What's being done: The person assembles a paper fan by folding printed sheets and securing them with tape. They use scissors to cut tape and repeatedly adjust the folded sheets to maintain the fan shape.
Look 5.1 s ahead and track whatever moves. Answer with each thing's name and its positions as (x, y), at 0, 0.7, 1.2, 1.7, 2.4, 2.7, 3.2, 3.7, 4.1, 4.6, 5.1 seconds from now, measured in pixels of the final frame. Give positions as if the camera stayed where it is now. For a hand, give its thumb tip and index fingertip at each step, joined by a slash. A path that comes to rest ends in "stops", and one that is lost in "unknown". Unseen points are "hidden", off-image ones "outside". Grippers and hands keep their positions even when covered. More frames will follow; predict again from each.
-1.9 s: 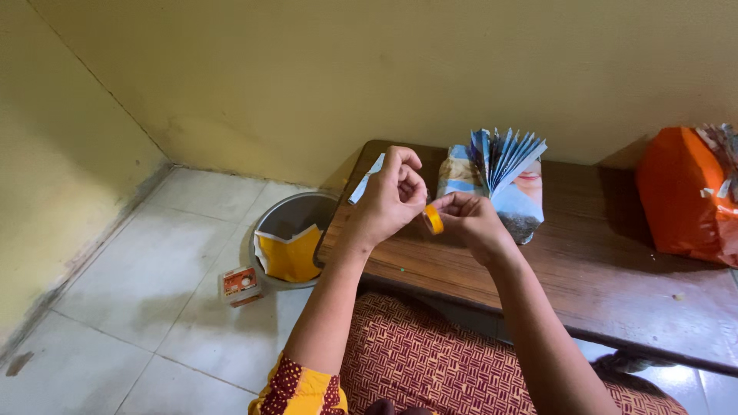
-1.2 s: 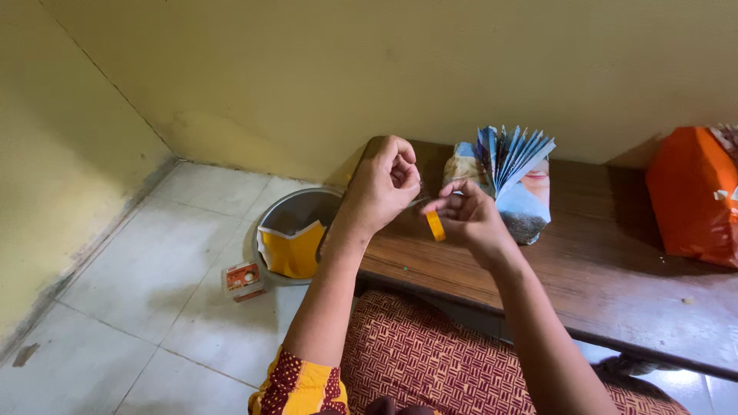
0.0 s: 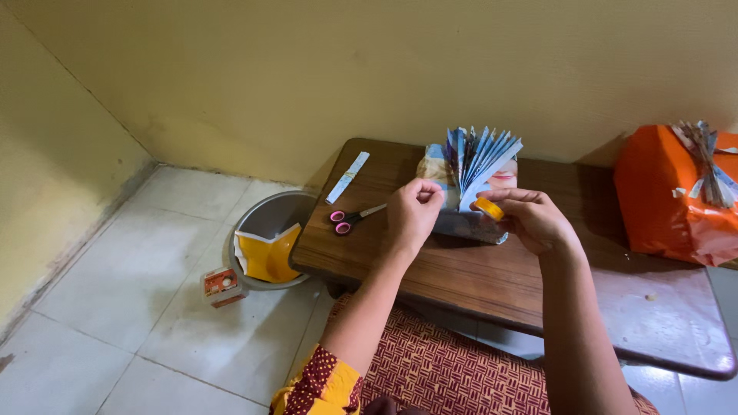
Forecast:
yellow tape roll: (489, 209) (485, 205) (480, 206) (480, 206) (480, 207) (483, 208) (474, 202) (480, 202) (483, 203) (484, 198) (493, 201)
blue pleated paper fan: (477, 159) (477, 159) (479, 153) (481, 150) (476, 151) (466, 151) (467, 151) (466, 149) stops
left hand: (441, 191)/(439, 191) (442, 192)/(439, 195) (444, 200)/(444, 200) (442, 199)/(437, 196) (462, 210)/(469, 191) stops
right hand: (500, 203)/(485, 197) (495, 196)/(482, 196) (491, 197)/(478, 198) (490, 197)/(478, 198) (490, 200)/(479, 200) (492, 199)/(487, 202) (485, 205)/(480, 207) (483, 208)/(487, 208) (484, 209)/(497, 201) stops

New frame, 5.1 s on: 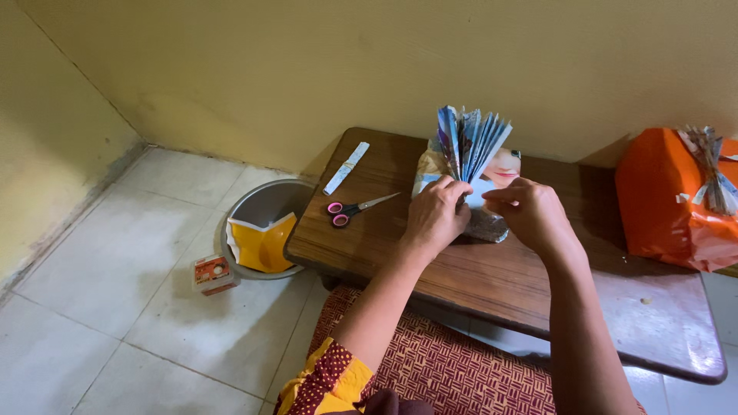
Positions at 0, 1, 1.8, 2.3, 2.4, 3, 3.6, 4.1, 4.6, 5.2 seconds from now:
yellow tape roll: (496, 199) (514, 205) hidden hidden hidden hidden hidden hidden hidden (509, 207)
left hand: (465, 205)/(470, 191) (464, 206)/(468, 192) (461, 206)/(467, 192) (459, 210)/(467, 193) (460, 209)/(467, 193) (458, 207)/(468, 192) (458, 204)/(468, 194) (466, 206)/(463, 187) (360, 209)/(361, 210) (351, 216)/(352, 214)
right hand: (491, 206)/(488, 194) (500, 205)/(496, 201) (502, 208)/(493, 209) (495, 205)/(484, 205) (498, 207)/(484, 211) (497, 210)/(491, 206) (500, 211)/(494, 201) (497, 206)/(495, 199) (496, 209)/(493, 199) (495, 209)/(496, 191)

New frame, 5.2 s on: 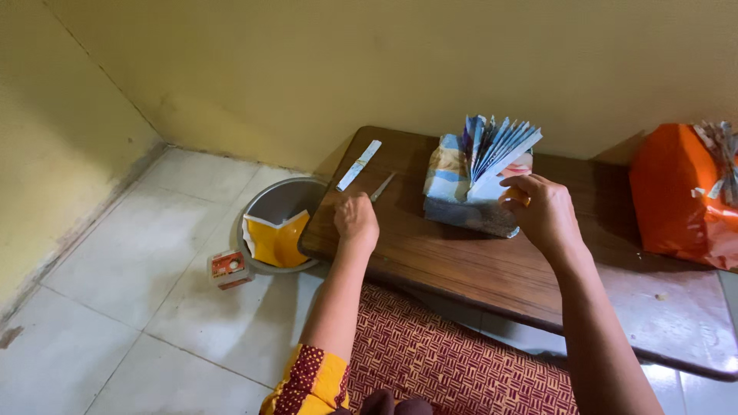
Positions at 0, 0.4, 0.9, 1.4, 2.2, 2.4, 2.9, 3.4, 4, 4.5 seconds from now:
yellow tape roll: (520, 199) (522, 200) hidden hidden (519, 196) (518, 195) (518, 195) (525, 195) (529, 221) (532, 239)
pink and black scissors: (367, 204) (429, 218) (517, 238) (506, 233) (499, 259) (500, 246) (496, 238) (496, 241) (525, 252) (524, 255)
left hand: (362, 209)/(363, 206) (417, 243)/(426, 217) (532, 261)/(529, 254) (509, 267)/(508, 266) (507, 290)/(491, 291) (502, 276)/(484, 280) (497, 264)/(492, 268) (491, 268)/(489, 268) (515, 281)/(490, 286) (526, 279)/(497, 265)
right hand: (505, 202)/(507, 183) (509, 204)/(512, 184) (511, 196)/(515, 182) (517, 198)/(521, 180) (516, 200)/(521, 183) (518, 200)/(519, 184) (519, 200)/(520, 184) (523, 199)/(529, 184) (546, 226)/(550, 213) (557, 210)/(558, 205)

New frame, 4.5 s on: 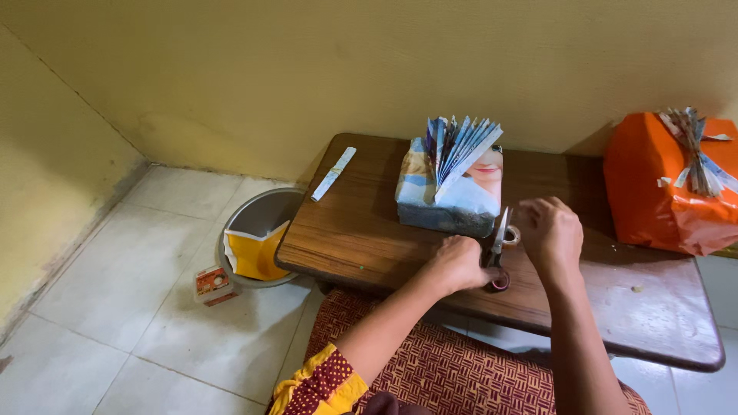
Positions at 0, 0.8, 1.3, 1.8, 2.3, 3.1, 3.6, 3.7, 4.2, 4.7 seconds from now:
blue pleated paper fan: (457, 148) (450, 144) (449, 141) stops
left hand: (499, 279)/(471, 267) (433, 198)/(435, 183) (433, 198)/(433, 184) (433, 198)/(432, 187) (430, 204)/(432, 186) stops
right hand: (524, 208)/(525, 203) (453, 190)/(455, 183) (456, 188)/(452, 181) (454, 187)/(451, 179) (447, 196)/(455, 164) (448, 190)/(452, 188) (454, 190)/(461, 180) (457, 192)/(462, 186) (463, 194)/(461, 188) (466, 197)/(459, 192)

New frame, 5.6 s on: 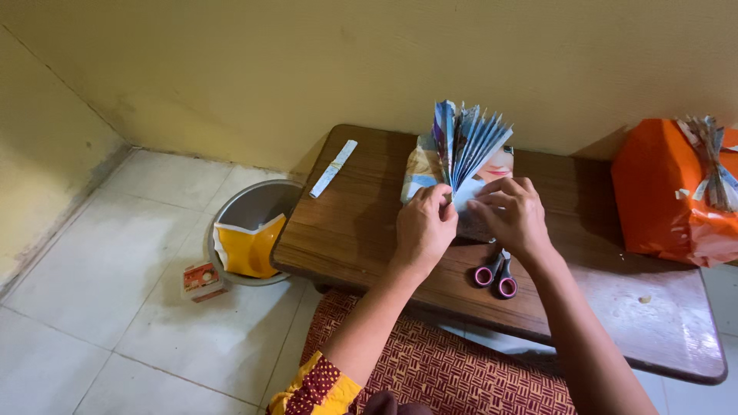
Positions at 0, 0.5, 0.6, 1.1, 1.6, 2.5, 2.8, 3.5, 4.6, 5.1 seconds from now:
left hand: (450, 203)/(448, 189) (453, 206)/(448, 195) (452, 204)/(448, 195) (453, 201)/(447, 196) (453, 206)/(444, 200) (447, 202)/(442, 199) (456, 210)/(443, 199) (453, 198)/(445, 200) (431, 177)/(427, 177) (440, 130)/(423, 119)
right hand: (471, 204)/(476, 197) (468, 205)/(480, 197) (468, 206)/(480, 197) (471, 203)/(473, 193) (475, 202)/(472, 194) (475, 198)/(479, 194) (475, 200)/(478, 193) (471, 200)/(476, 193) (491, 185)/(500, 179) (522, 155)/(516, 134)

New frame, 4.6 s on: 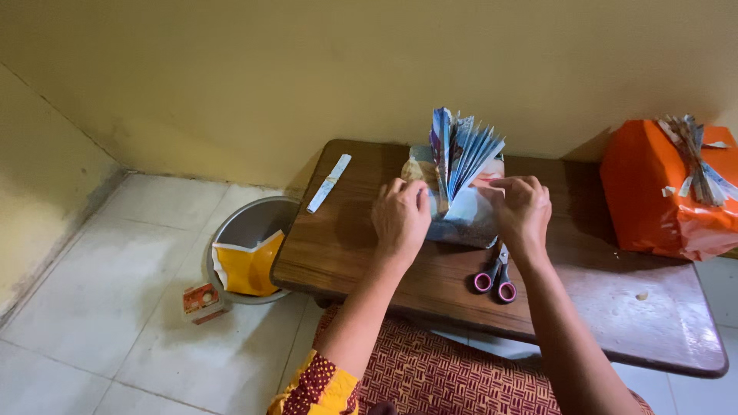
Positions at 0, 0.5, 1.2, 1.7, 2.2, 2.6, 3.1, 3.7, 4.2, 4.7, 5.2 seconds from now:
left hand: (425, 188)/(422, 189) (432, 142)/(416, 132) (423, 149)/(411, 130) (411, 151)/(404, 131) (415, 154)/(416, 136) (420, 148)/(418, 144) (412, 151)/(401, 134) (414, 152)/(396, 131) (413, 151)/(406, 138) (418, 149)/(414, 140) (415, 150)/(414, 143)
right hand: (485, 192)/(494, 186) (514, 162)/(506, 142) (515, 143)/(520, 134) (517, 150)/(522, 138) (514, 150)/(507, 146) (502, 156)/(510, 152) (515, 156)/(520, 142) (514, 159)/(519, 145) (516, 156)/(519, 144) (520, 150)/(521, 143) (520, 149)/(517, 143)

